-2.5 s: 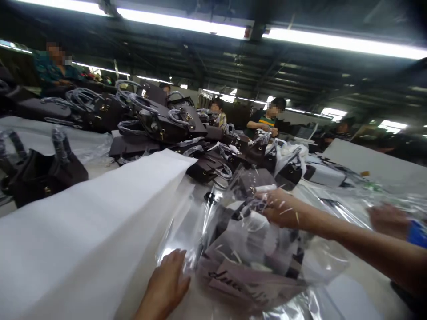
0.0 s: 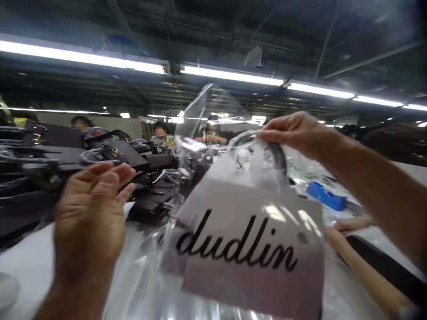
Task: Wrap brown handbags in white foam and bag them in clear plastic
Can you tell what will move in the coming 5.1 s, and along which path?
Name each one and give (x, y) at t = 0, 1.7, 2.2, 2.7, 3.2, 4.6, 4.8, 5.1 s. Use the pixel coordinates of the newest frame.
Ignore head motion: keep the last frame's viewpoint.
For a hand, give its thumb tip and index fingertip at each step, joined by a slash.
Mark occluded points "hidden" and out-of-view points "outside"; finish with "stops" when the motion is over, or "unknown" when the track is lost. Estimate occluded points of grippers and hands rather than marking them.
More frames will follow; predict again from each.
brown handbag in clear dudlin plastic bag: (250, 231) (264, 192) stops
brown handbag with white handle tie: hidden (202, 229) (199, 299) (206, 285) (187, 306) (166, 263) (183, 222) (198, 190)
right hand: (263, 135)/(259, 142) (243, 215)/(233, 216) (250, 267)/(231, 262) (245, 278)/(233, 262) outside/(232, 310) unknown

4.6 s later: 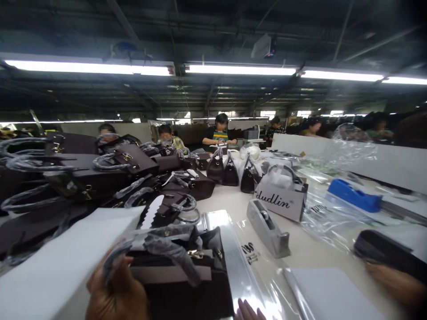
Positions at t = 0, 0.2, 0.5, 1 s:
brown handbag with white handle tie: (177, 280) (194, 230) (209, 194) (222, 183)
left hand: (123, 259)/(131, 259) (159, 199)/(159, 201) (190, 173)/(189, 177) (215, 173)/(212, 173)

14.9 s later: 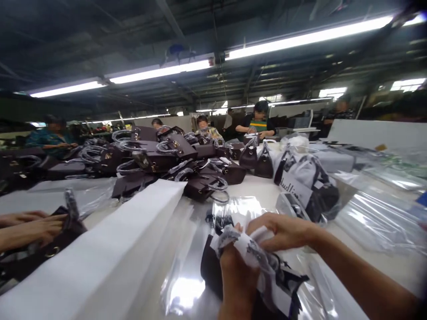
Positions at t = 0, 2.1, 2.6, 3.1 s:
brown handbag with white handle tie: (250, 276) (240, 283) (232, 291) (226, 290)
white foam sheet: (257, 260) (242, 288) (236, 291) (248, 299)
right hand: (262, 246)/(254, 248) (257, 254)/(254, 216) (250, 263)/(243, 246) (256, 256)/(249, 255)

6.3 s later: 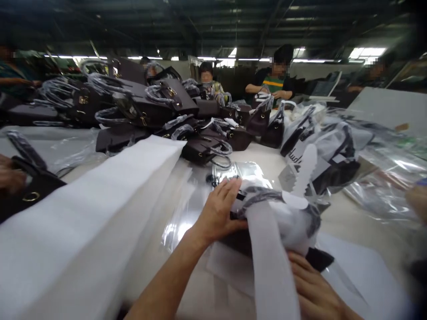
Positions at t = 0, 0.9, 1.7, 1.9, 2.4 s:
brown handbag with white handle tie: (274, 231) (274, 233) (251, 251) (251, 250) (244, 240)
white foam sheet: (270, 253) (286, 218) (258, 256) (254, 262) (243, 261)
left hand: (248, 224)/(241, 184) (255, 254)/(250, 259) (244, 186)/(247, 186) (243, 187)/(246, 197) (235, 185)/(239, 195)
right hand: (292, 312)/(269, 288) (287, 216)/(279, 201) (258, 233)/(246, 222) (290, 237)/(286, 211) (252, 247)/(254, 253)

